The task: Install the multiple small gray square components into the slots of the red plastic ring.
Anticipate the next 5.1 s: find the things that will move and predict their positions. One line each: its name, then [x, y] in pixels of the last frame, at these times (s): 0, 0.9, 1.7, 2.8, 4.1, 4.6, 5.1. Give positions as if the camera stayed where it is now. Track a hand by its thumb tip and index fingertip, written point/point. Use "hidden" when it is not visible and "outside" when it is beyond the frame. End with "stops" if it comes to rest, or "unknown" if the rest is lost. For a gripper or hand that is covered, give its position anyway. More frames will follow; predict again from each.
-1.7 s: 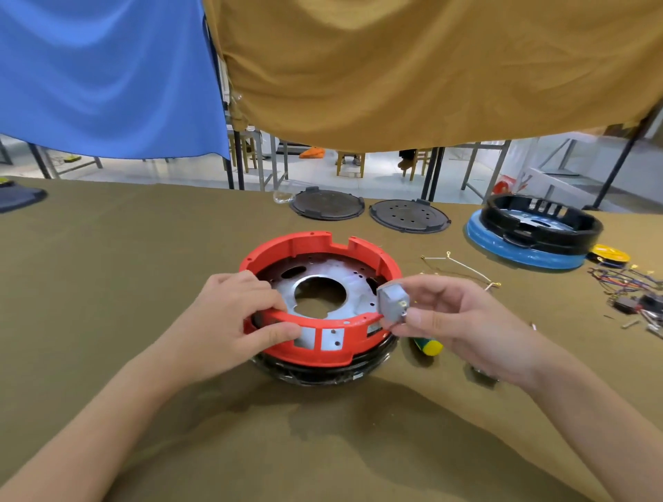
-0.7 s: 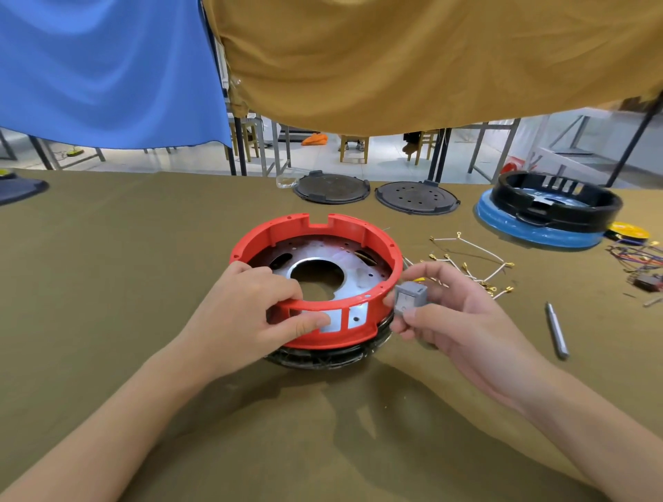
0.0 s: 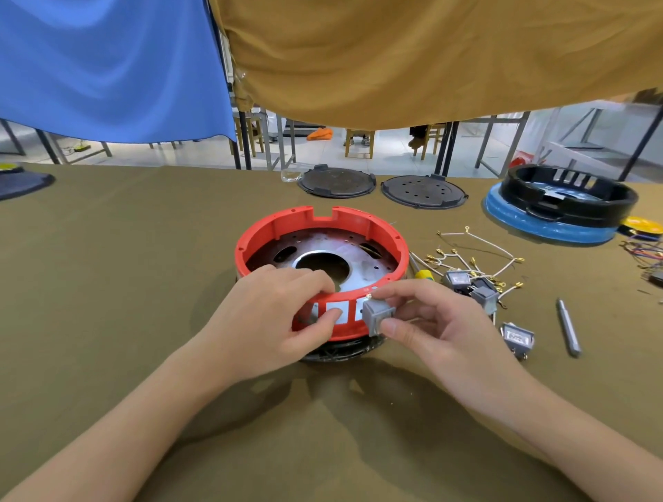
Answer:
gray square switch: [378, 316] [370, 309] [369, 310] [390, 296] stops
gray square switch: [517, 338] [517, 338] [517, 338] [517, 338] [408, 295] [380, 303] [368, 314]
left hand: [337, 308]/[327, 304] [375, 322]/[311, 308] [370, 313]/[318, 308] [364, 319]/[341, 309] [331, 307]/[326, 303] [334, 305]/[330, 300] [336, 302]/[333, 298]
right hand: [381, 328]/[370, 298] [376, 315]/[365, 284] [369, 310]/[372, 292] [419, 273]/[412, 258] [376, 317]/[401, 287] [382, 315]/[364, 278] [370, 328]/[365, 300]

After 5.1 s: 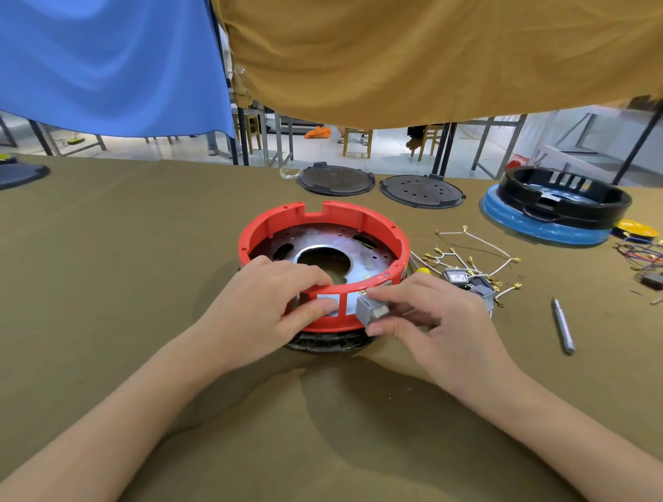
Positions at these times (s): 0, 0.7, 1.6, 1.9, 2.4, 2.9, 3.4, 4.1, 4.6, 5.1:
gray square switch: [483, 296] [483, 296] [483, 296] [483, 296] [481, 296] [480, 296] [410, 273] [363, 298] [358, 313] [353, 315]
left hand: [337, 297]/[334, 293] [346, 301]/[338, 294] [351, 301]/[322, 304] [351, 302]/[326, 302] [336, 302]/[325, 291] [343, 310]/[331, 293] [327, 298]/[324, 294] [351, 298]/[348, 286] [335, 299]/[338, 290] [337, 300]/[344, 289]
right hand: [370, 324]/[366, 296] [364, 316]/[364, 297] [359, 316]/[361, 285] [362, 312]/[363, 282] [411, 260]/[402, 251] [468, 301]/[472, 286] [420, 262]/[402, 256] [369, 310]/[357, 276] [363, 326]/[359, 298] [357, 326]/[355, 306]

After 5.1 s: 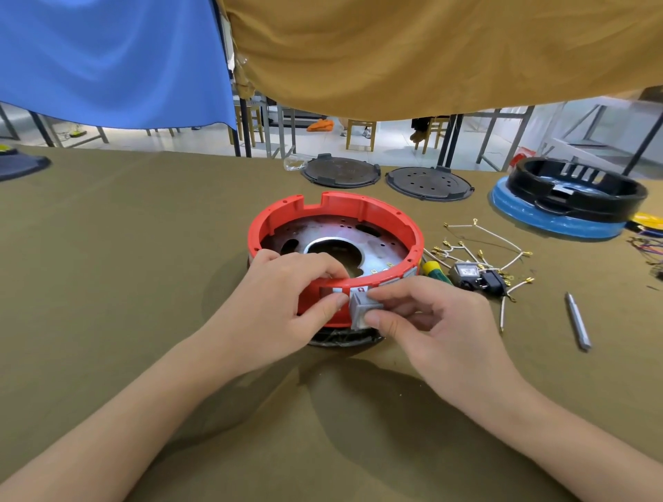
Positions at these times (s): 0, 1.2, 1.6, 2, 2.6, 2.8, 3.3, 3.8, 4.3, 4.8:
gray square switch: [364, 309] [385, 291] [376, 303] [373, 304] [370, 302] stops
left hand: [346, 293]/[353, 283] [360, 305]/[358, 279] [372, 299]/[365, 279] [363, 296]/[359, 278] [359, 294]/[363, 276] [374, 318]/[366, 279] [371, 315]/[360, 278] [372, 309]/[362, 279] [372, 305]/[358, 281] [360, 289]/[356, 285]
right hand: [366, 321]/[365, 300] [400, 293]/[386, 272] [394, 290]/[377, 304] [374, 318]/[386, 320] [376, 310]/[385, 311] [371, 312]/[383, 309] [379, 311]/[382, 307] [384, 303]/[387, 305] [371, 304]/[373, 267] [378, 306]/[374, 275]

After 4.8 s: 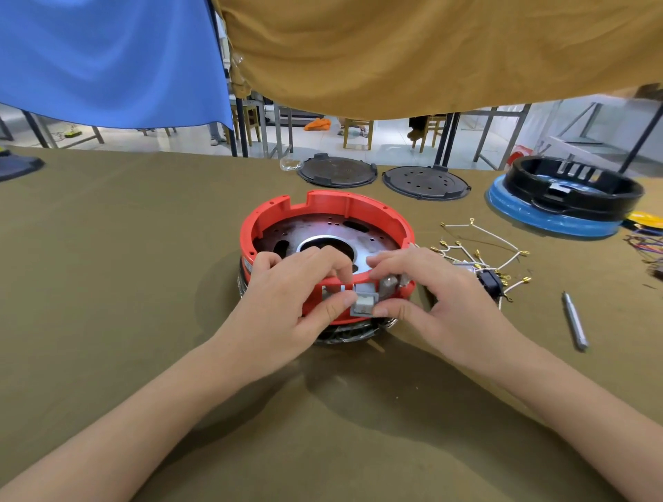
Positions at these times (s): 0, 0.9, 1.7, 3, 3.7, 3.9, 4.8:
gray square switch: [462, 272] [462, 272] [462, 272] [462, 272] [454, 247] [426, 258] [350, 300]
left hand: [355, 292]/[351, 287] [359, 296]/[351, 294] [363, 306]/[349, 278] [346, 298]/[347, 284] [332, 292]/[340, 274] [328, 293]/[338, 276] [321, 291]/[340, 276]
right hand: [374, 308]/[369, 277] [380, 298]/[381, 300] [372, 300]/[374, 273] [486, 280]/[480, 257] [442, 262]/[438, 231] [432, 250]/[412, 246] [354, 320]/[352, 271]

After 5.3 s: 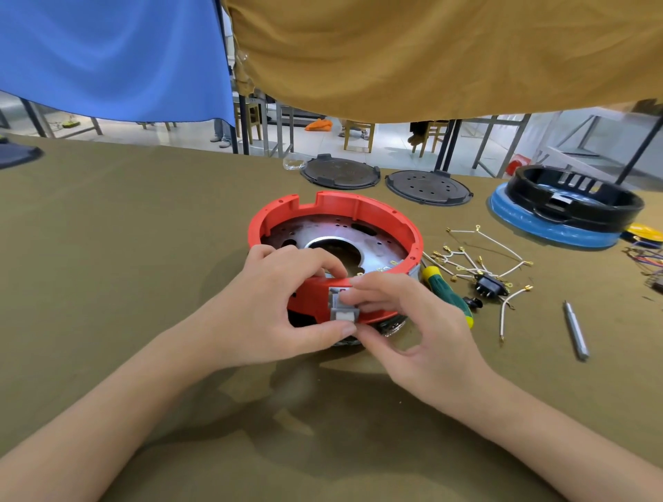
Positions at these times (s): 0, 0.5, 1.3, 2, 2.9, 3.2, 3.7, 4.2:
gray square switch: hidden hidden hidden hidden hidden hidden [406, 294] [352, 318]
gray square switch: [397, 288] [397, 288] [397, 288] [397, 288] [397, 288] [397, 288] [383, 304] [321, 315]
gray square switch: [378, 294] [378, 294] [378, 294] [378, 294] [378, 294] [378, 294] [354, 307] [291, 305]
gray square switch: [344, 305] [348, 299] [349, 300] [352, 319] [351, 299] [352, 296] [320, 307] [265, 293]
left hand: [356, 324]/[350, 279] [350, 311]/[354, 275] [351, 319]/[341, 285] [356, 344]/[336, 328] [349, 310]/[341, 283] [350, 313]/[339, 282] [308, 302]/[305, 281] [277, 295]/[304, 279]
right hand: [354, 323]/[355, 275] [356, 309]/[363, 274] [355, 315]/[361, 287] [371, 327]/[372, 320] [361, 303]/[371, 287] [359, 305]/[366, 280] [381, 307]/[379, 266] [371, 318]/[368, 275]

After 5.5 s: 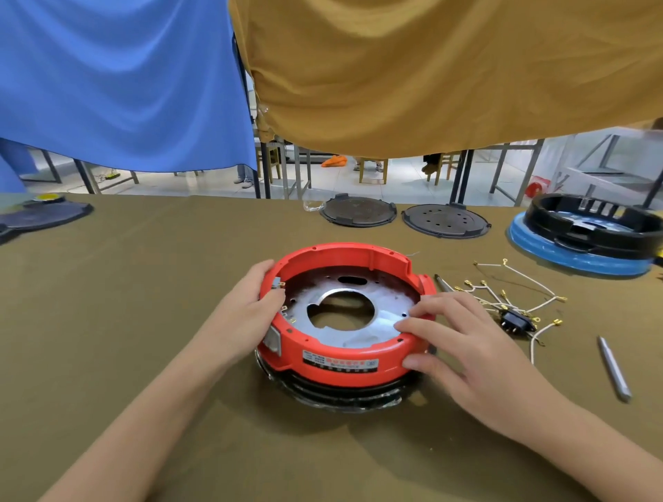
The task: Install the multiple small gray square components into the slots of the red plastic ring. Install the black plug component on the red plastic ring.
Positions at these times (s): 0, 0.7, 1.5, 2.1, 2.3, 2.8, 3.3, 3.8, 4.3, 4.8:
red plastic ring housing: [344, 319] [357, 318] [356, 337] [347, 341] [347, 343] [348, 349] stops
gray square switch: [272, 340] [273, 338] [273, 335] [260, 339] [259, 342] [257, 358] stops
black plug socket: [517, 322] [512, 300] [507, 274] [454, 260] [451, 268] [450, 281] [452, 282] [447, 294] stops
left hand: [280, 288]/[290, 264] [348, 307]/[349, 304] [337, 284]/[345, 274] [327, 263]/[345, 265] [323, 265]/[336, 274] [335, 269]/[333, 277] stops
right hand: [407, 353]/[401, 328] [439, 306]/[426, 292] [507, 261]/[486, 262] [466, 274]/[438, 248] [458, 284]/[437, 257] [454, 288]/[439, 271] [460, 287]/[440, 272] [447, 300]/[426, 287] [444, 303]/[430, 287] [451, 301]/[436, 284]

